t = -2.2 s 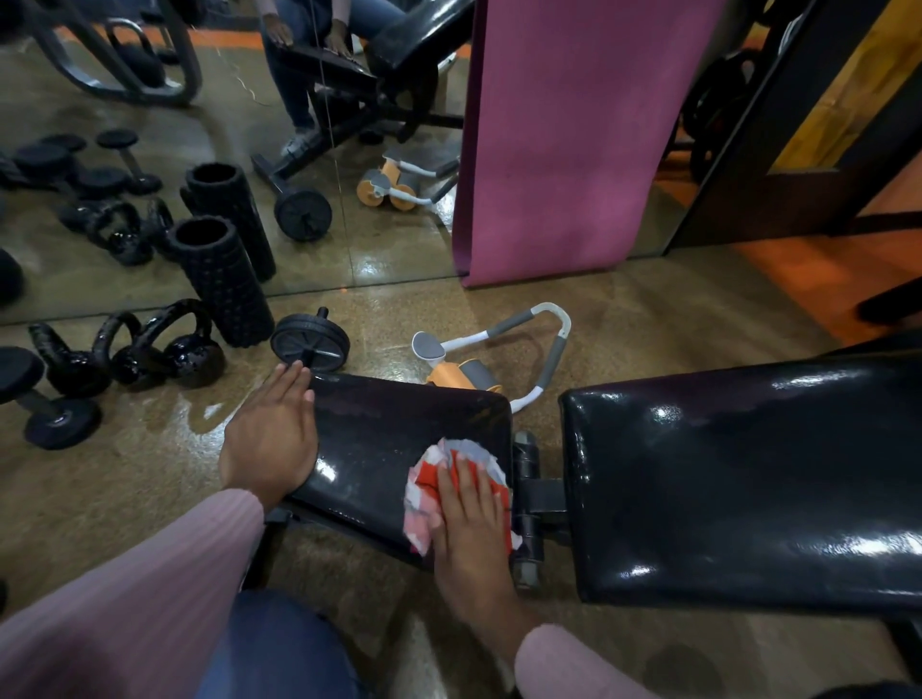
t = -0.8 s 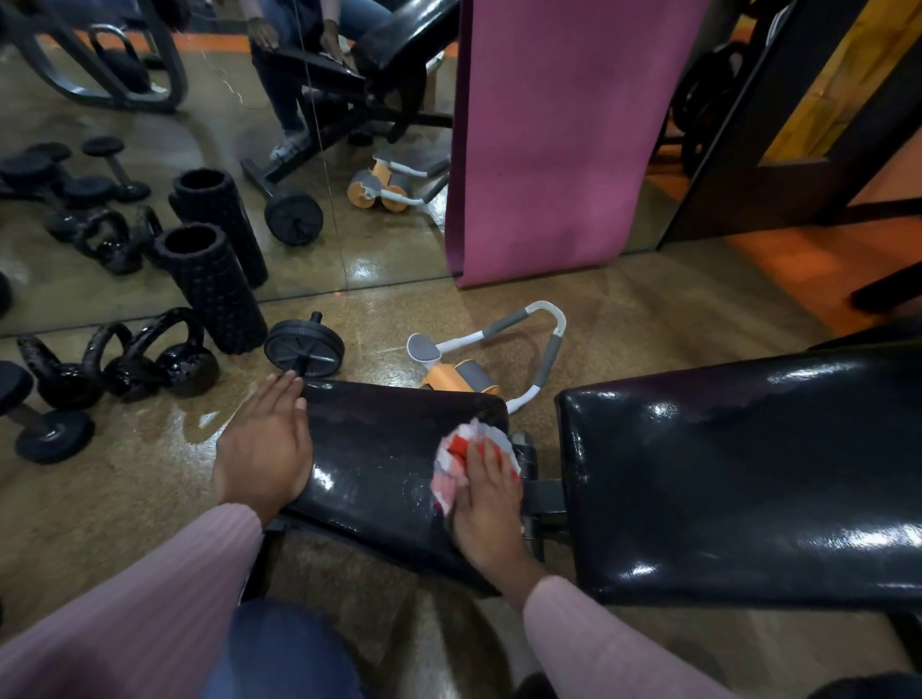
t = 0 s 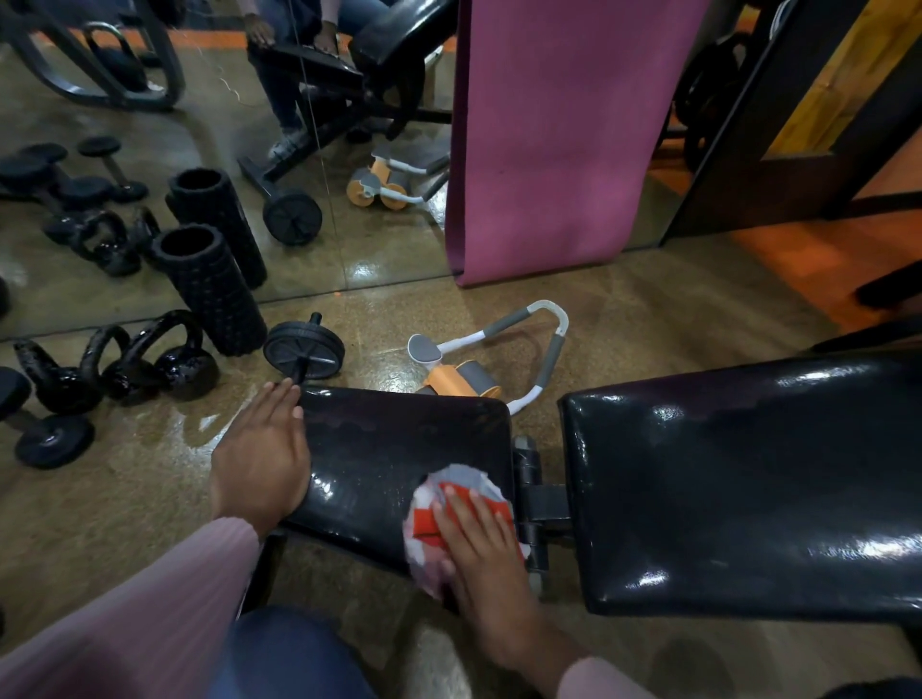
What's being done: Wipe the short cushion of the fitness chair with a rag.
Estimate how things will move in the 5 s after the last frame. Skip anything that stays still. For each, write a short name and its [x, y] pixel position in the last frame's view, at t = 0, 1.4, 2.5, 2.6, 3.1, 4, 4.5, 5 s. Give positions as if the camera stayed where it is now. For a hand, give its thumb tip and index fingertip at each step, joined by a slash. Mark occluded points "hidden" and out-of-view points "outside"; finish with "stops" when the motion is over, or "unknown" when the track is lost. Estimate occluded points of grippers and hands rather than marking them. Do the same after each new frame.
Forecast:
red and white rag: [458, 522] [457, 454] [452, 443] [458, 475] [442, 463] [459, 402] [465, 408] [472, 412]
right hand: [452, 547]/[447, 489] [430, 469]/[437, 421] [426, 448]/[426, 406] [445, 498]/[438, 450] [428, 478]/[423, 432] [437, 406]/[452, 381] [451, 401]/[461, 382] [453, 407]/[470, 388]

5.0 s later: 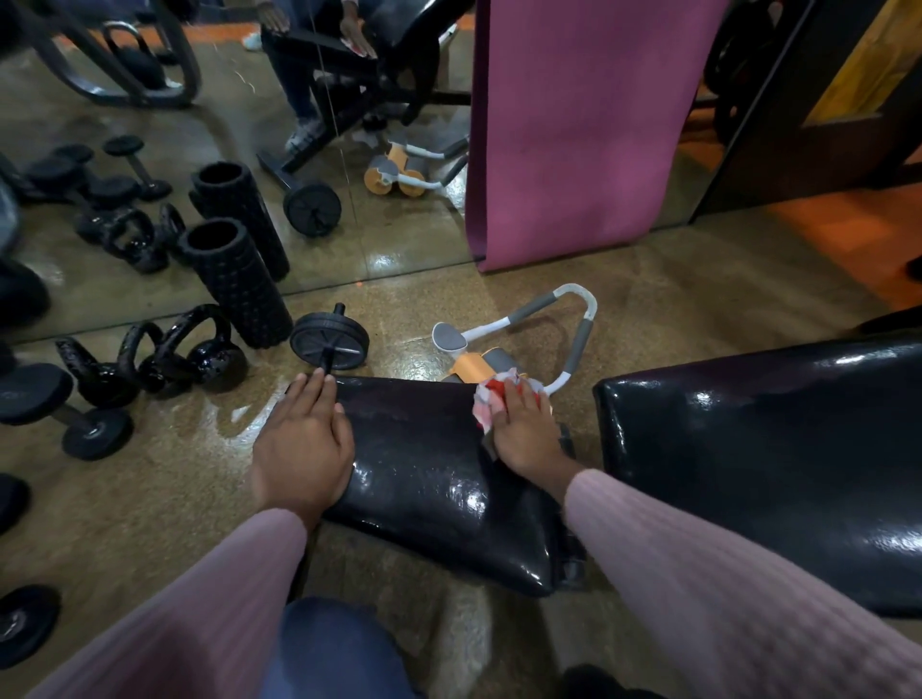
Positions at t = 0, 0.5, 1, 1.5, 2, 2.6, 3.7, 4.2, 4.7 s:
red and white rag: [504, 399] [511, 403] [517, 426] [518, 448] [501, 466] [510, 453] [500, 485] [507, 525] [494, 525]
right hand: [485, 395]/[500, 375] [509, 399]/[519, 382] [501, 423]/[510, 410] [515, 454]/[524, 419] [496, 465]/[501, 424] [506, 455]/[509, 418] [488, 497]/[493, 447] [497, 539]/[495, 483] [481, 547]/[475, 492]

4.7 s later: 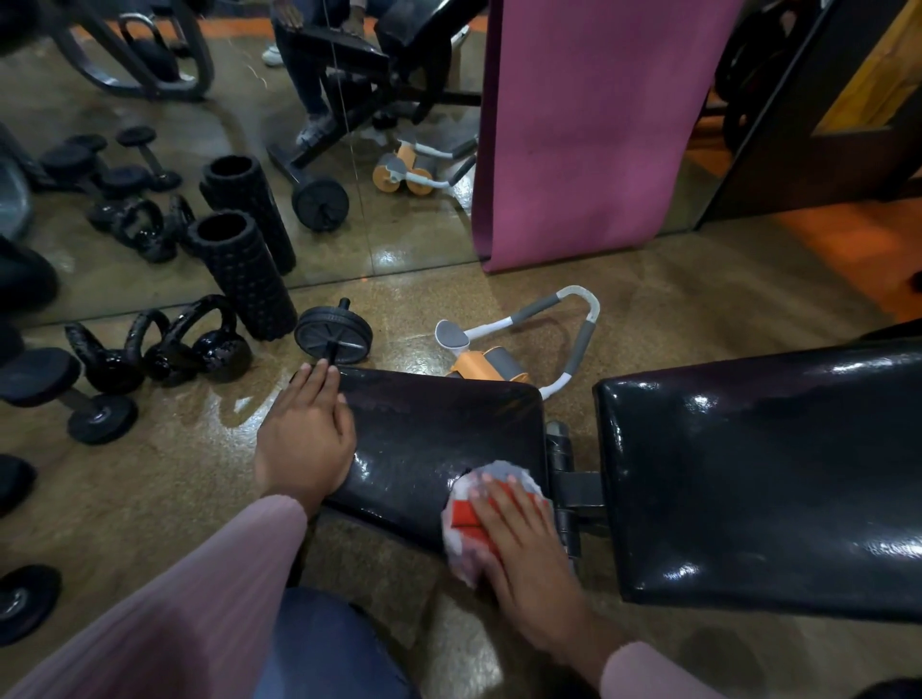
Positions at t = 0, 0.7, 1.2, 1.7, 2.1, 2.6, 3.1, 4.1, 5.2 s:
red and white rag: [490, 516] [487, 483] [489, 476] [500, 496] [459, 511] [447, 512] [439, 489] [428, 457] [418, 481]
right hand: [476, 537]/[472, 483] [455, 500]/[469, 440] [460, 493]/[483, 433] [483, 506]/[493, 451] [449, 541]/[444, 478] [439, 549]/[422, 491] [440, 530]/[420, 475] [410, 481]/[412, 425] [402, 504]/[397, 446]

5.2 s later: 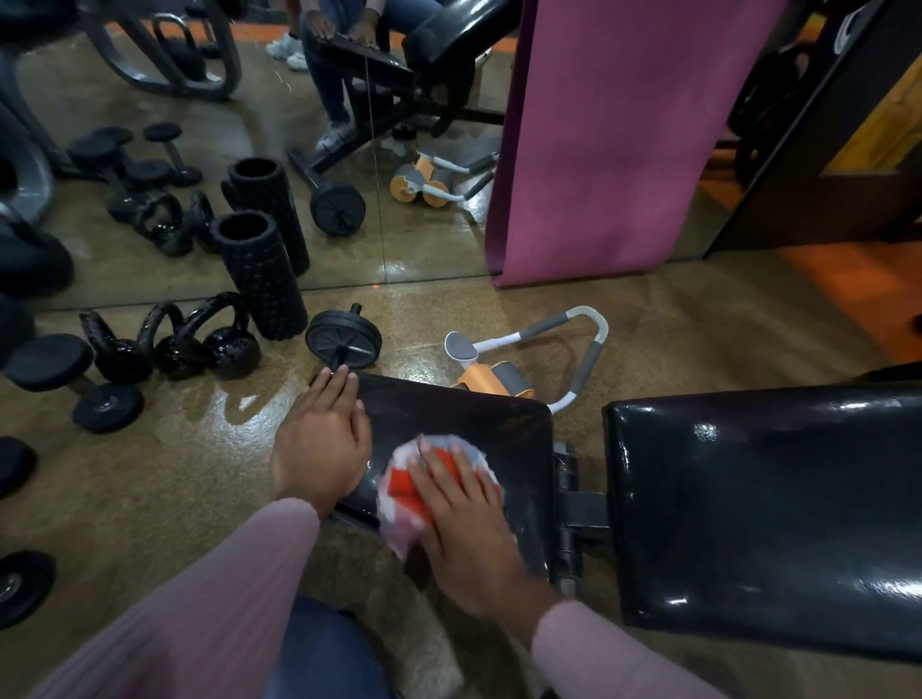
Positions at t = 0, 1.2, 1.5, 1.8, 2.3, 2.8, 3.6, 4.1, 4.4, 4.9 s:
red and white rag: [432, 490] [508, 497] [422, 452] [503, 445] [497, 460] [477, 439] [417, 414] [413, 411] [406, 433] [393, 440]
left hand: [358, 404]/[346, 384] [358, 403]/[348, 386] [357, 403]/[348, 386] [357, 398]/[348, 381] [355, 401]/[347, 384] [357, 402]/[349, 382] [358, 406]/[349, 385] [365, 397]/[359, 370] [439, 441]/[443, 397] [447, 445]/[429, 409]
right hand: [416, 512]/[414, 454] [506, 506]/[499, 466] [404, 476]/[401, 426] [498, 442]/[499, 412] [483, 447]/[483, 415] [470, 446]/[461, 410] [392, 416]/[389, 378] [387, 412]/[384, 376] [529, 463]/[533, 429] [507, 491]/[510, 445]

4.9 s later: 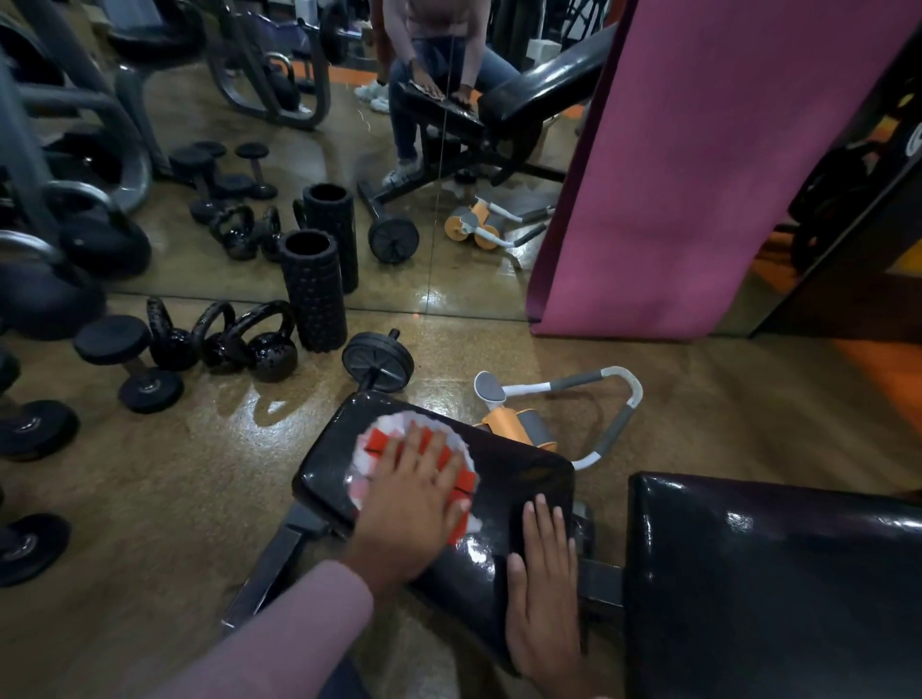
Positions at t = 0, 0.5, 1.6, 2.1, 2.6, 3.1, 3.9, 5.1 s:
red and white rag: [412, 473] [436, 499] [448, 501] [452, 499] [452, 516] [447, 516] [349, 476] [411, 507]
left hand: [465, 489]/[452, 448] [487, 517]/[479, 473] [494, 507]/[489, 466] [504, 516]/[500, 482] [507, 528]/[503, 488] [507, 538]/[504, 493] [394, 478]/[385, 437] [463, 530]/[459, 484]
right hand: [518, 549]/[527, 500] [525, 552]/[537, 502] [535, 552]/[546, 505] stops

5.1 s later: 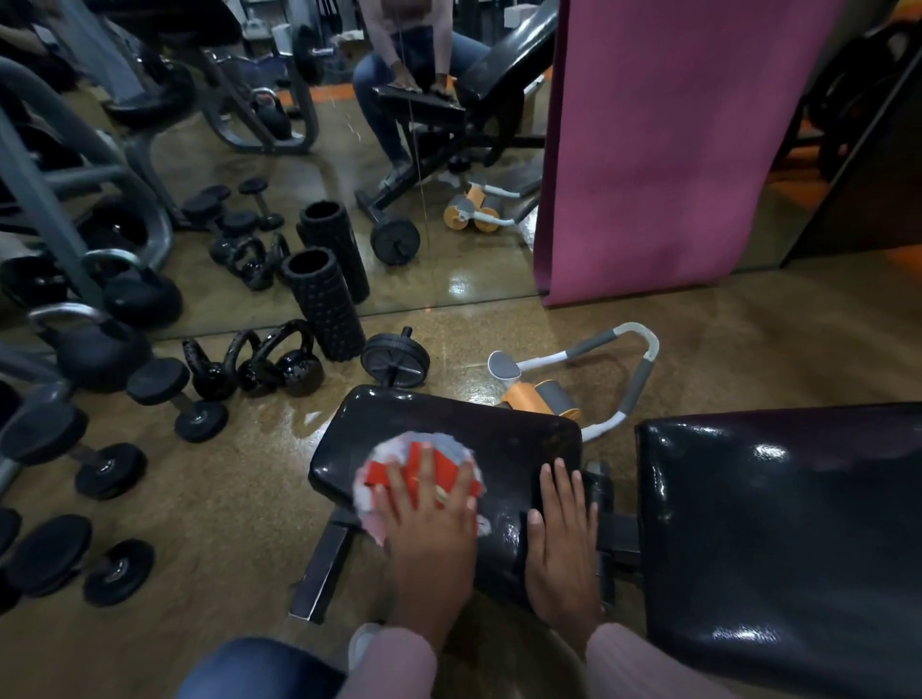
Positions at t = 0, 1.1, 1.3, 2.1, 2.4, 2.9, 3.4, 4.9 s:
red and white rag: [416, 483] [418, 483] [443, 466] [386, 434] [427, 495] [377, 462] [371, 448] [592, 651]
left hand: [467, 496]/[460, 456] [476, 493]/[475, 449] [487, 467]/[488, 430] [429, 432]/[426, 402] [482, 508]/[474, 461] [454, 471]/[447, 430] [420, 451]/[409, 411] [645, 698]/[667, 649]
right hand: [538, 509]/[549, 465] [538, 511]/[548, 466] [538, 513]/[549, 467] [530, 513]/[546, 464] [537, 512]/[555, 465] [531, 513]/[551, 464] [532, 509]/[551, 462] [626, 647]/[599, 655]

